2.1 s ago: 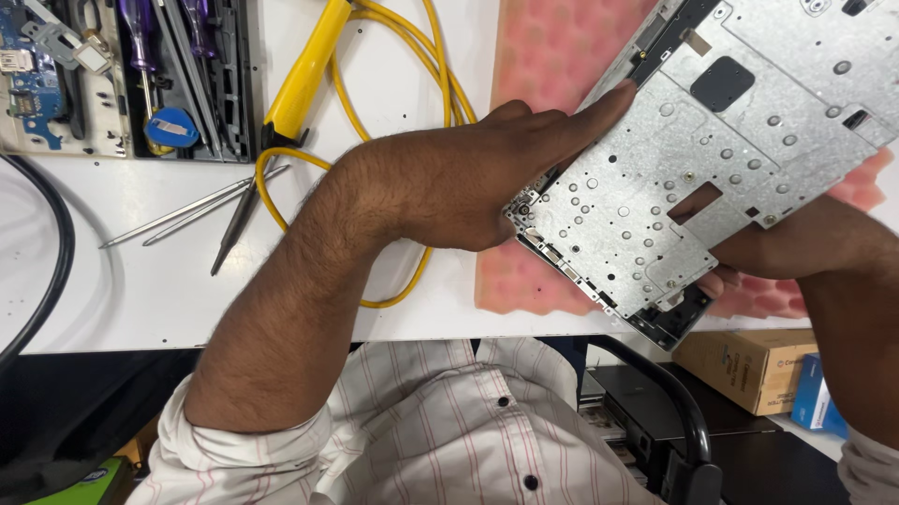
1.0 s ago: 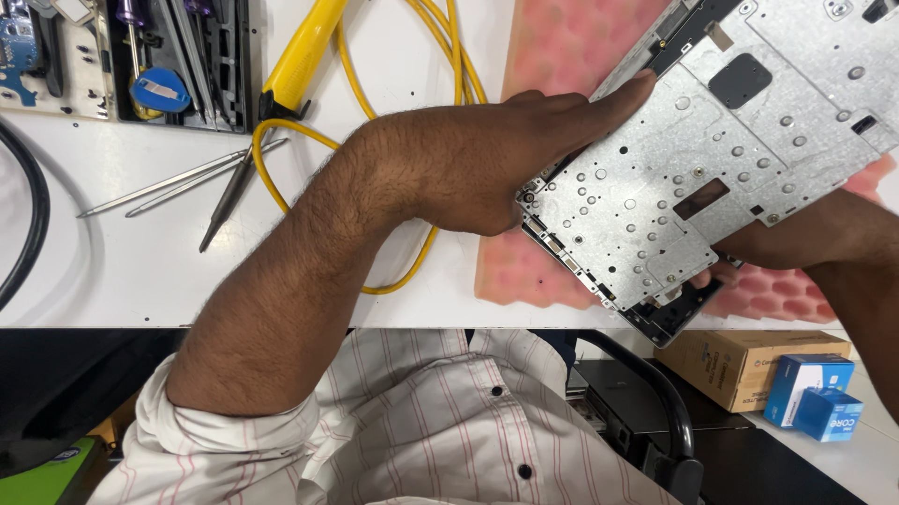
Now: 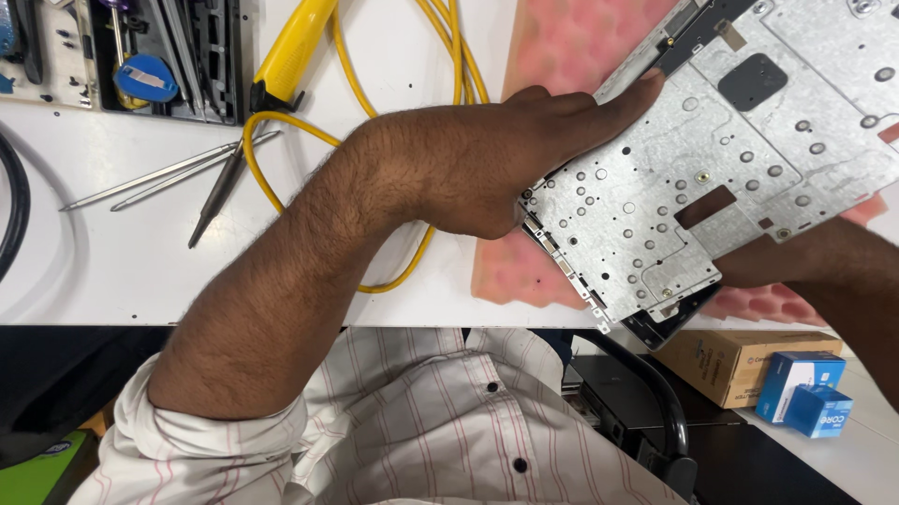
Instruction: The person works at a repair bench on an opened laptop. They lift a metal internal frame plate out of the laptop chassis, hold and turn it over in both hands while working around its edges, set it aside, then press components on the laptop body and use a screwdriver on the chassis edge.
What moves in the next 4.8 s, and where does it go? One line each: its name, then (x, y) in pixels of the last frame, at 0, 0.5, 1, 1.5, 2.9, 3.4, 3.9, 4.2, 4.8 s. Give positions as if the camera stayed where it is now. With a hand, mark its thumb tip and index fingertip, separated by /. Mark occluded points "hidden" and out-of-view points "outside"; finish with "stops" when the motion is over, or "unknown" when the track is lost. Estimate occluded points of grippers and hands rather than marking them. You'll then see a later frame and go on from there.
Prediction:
perforated silver metal frame plate: (770, 126) (762, 125) (747, 129) (744, 123) (751, 120) (774, 103) (769, 111) (750, 112) (761, 93)
black laptop chassis: (730, 157) (729, 158) (725, 157) (730, 154) (727, 157) (750, 147) (754, 165) (753, 173) (736, 143)
yellow and black utility knife: hidden hidden hidden hidden hidden (728, 235) (883, 183) outside hidden
left hand: (514, 203)/(653, 78) (517, 215)/(659, 71) (516, 219)/(642, 75) (514, 224)/(652, 68) (508, 211)/(642, 71) (502, 200)/(651, 50) (512, 213)/(628, 67) (500, 239)/(537, 103) (556, 259)/(515, 118)
right hand: (662, 228)/(668, 238) (659, 223)/(661, 228) (643, 230)/(644, 232) (641, 220)/(637, 219) (632, 203)/(622, 193) (760, 249)/(732, 226) (888, 183)/outside (754, 216)/(788, 149) (675, 210)/(680, 170)

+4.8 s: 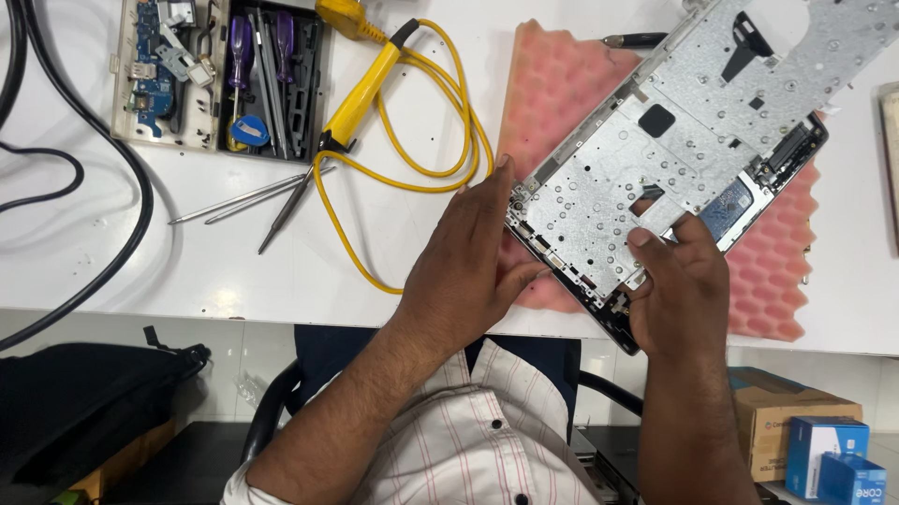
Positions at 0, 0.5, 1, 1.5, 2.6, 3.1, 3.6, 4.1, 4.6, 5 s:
perforated silver metal frame plate: (688, 144) (702, 153) (689, 144) (694, 144) (694, 146) (754, 153) (798, 189) (748, 143) (631, 193) (625, 151)
left hand: (547, 276)/(505, 161) (543, 270)/(506, 170) (545, 269)/(506, 170) (545, 269)/(505, 171) (543, 269)/(503, 169) (541, 271)/(503, 171) (560, 280)/(532, 191) (450, 177)/(455, 165) (397, 87)/(419, 59) unknown
right hand: (641, 235)/(642, 207) (643, 247)/(657, 215) (646, 233)/(652, 204) (647, 238)/(654, 207) (667, 246)/(673, 210) (698, 251)/(707, 213) (691, 284)/(703, 250) (873, 291)/(835, 200) (796, 270)/(786, 225) (775, 227)/(772, 185)

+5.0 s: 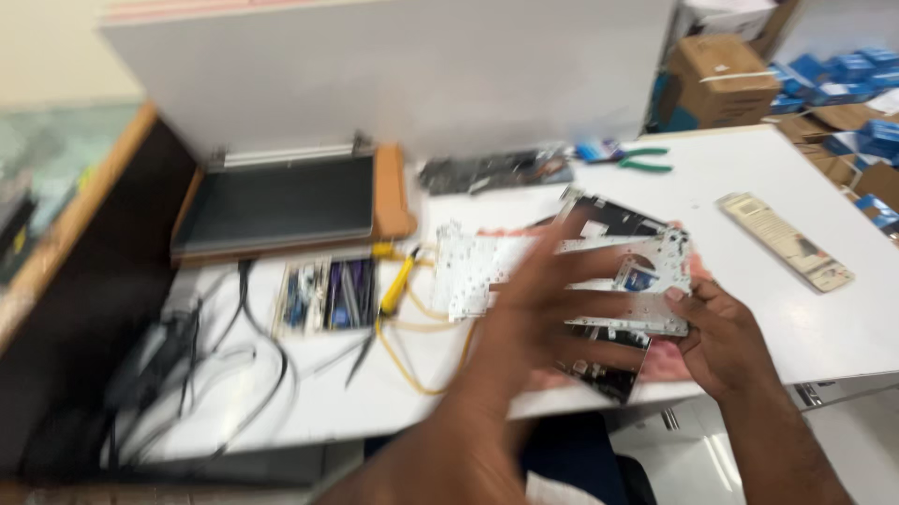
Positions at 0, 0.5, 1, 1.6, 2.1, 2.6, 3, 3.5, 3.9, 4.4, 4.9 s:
perforated silver metal frame plate: (562, 281) (546, 287) (565, 278) (575, 277) (573, 277) (566, 269) (550, 270) (544, 274) (540, 266) (472, 258) (484, 277)
left hand: (606, 405)/(625, 277) (664, 239)/(799, 188) (671, 331)/(772, 307) (666, 321)/(735, 302) (660, 324)/(706, 297) (685, 298)/(715, 270) (666, 236)/(685, 211) (644, 267)/(660, 246) (658, 281)/(665, 238) (465, 245)/(462, 233) (483, 279)/(481, 253)
right hand: (675, 292)/(663, 271) (668, 300)/(658, 286) (684, 308)/(677, 289) (707, 300)/(700, 295) (701, 308)/(697, 292) (689, 281)/(683, 272) (701, 289)/(695, 275) (700, 294)/(696, 275) (692, 288)/(688, 266) (589, 332)/(579, 315) (697, 283)/(680, 276)

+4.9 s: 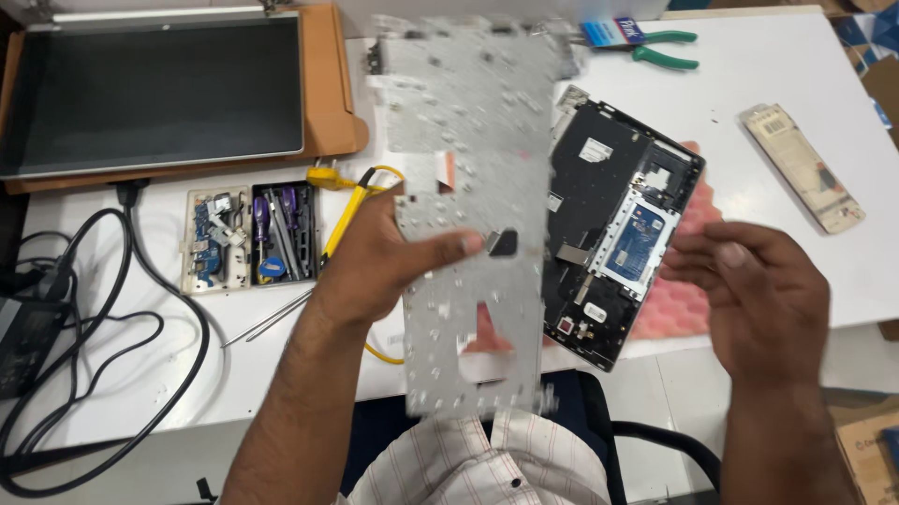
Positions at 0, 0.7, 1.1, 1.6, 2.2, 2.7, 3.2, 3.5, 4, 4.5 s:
perforated silver metal frame plate: (471, 238) (508, 343) (512, 348) (506, 325) (508, 317) (448, 346) (415, 332) (442, 331) (445, 333) (442, 346)
left hand: (472, 247)/(466, 199) (517, 332)/(546, 263) (516, 340)/(539, 262) (512, 310)/(520, 226) (516, 285)/(507, 257) (443, 291)/(448, 260) (413, 283)/(415, 263) (445, 299)/(447, 278) (449, 311)/(453, 290) (459, 322)/(462, 290)
right hand: (733, 250)/(711, 236) (623, 234)/(601, 233) (597, 259)/(602, 253) (683, 205)/(680, 177) (643, 220)/(615, 220) (685, 180)/(650, 173) (672, 84)/(647, 88) (594, 208)/(575, 209) (619, 219)/(589, 229) (592, 225)/(572, 241)

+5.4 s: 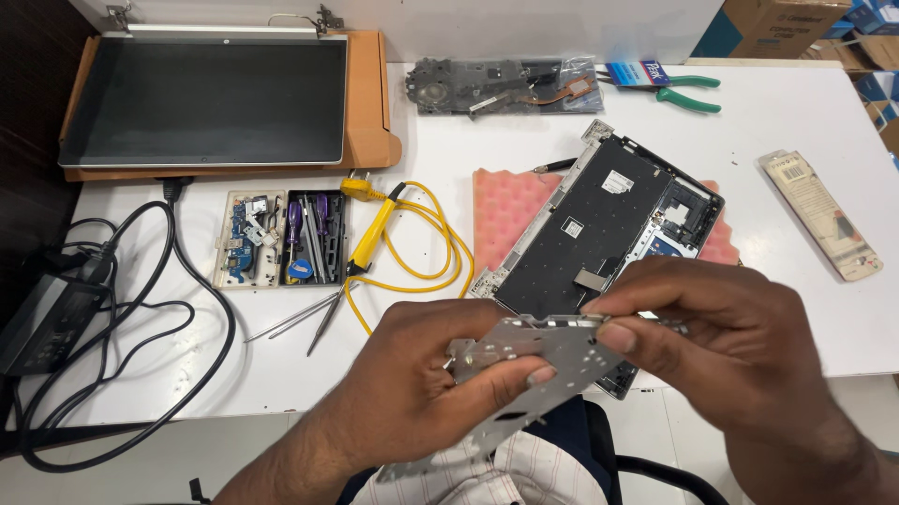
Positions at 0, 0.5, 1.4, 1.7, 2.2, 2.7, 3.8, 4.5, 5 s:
perforated silver metal frame plate: (499, 393) (538, 373) (519, 401) (501, 395) (563, 399) (545, 383) (571, 404) (488, 412) (493, 407)
left hand: (536, 382)/(529, 352) (549, 397)/(538, 356) (560, 395)/(524, 373) (535, 366)/(523, 345) (547, 422)/(555, 394) (522, 388)/(515, 368) (534, 432)/(537, 398) (482, 304)/(487, 253) (488, 303)/(493, 248)
right hand: (618, 332)/(603, 317) (620, 325)/(611, 343) (598, 321)/(612, 347) (689, 293)/(631, 294) (689, 358)/(653, 368) (769, 328)/(653, 299) (718, 368)/(685, 386) (685, 305)/(644, 291) (657, 296)/(629, 289)

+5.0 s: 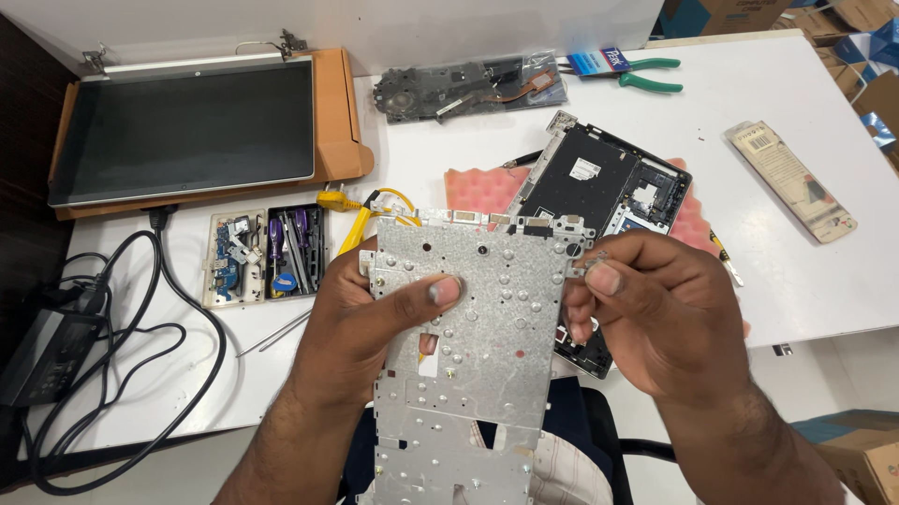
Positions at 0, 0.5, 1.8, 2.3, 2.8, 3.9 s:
perforated silver metal frame plate: (461, 393) (460, 358) (429, 181) (423, 181) (423, 191) (456, 296)
left hand: (442, 293)/(450, 241) (409, 240)/(409, 211) (368, 196)/(395, 182) (364, 204)/(384, 189) (384, 221)/(392, 200) (470, 373)/(475, 321)
right hand: (612, 272)/(587, 268) (612, 252)/(582, 230) (618, 191)/(574, 168) (646, 189)/(596, 182) (655, 201)/(596, 202) (618, 347)/(587, 344)

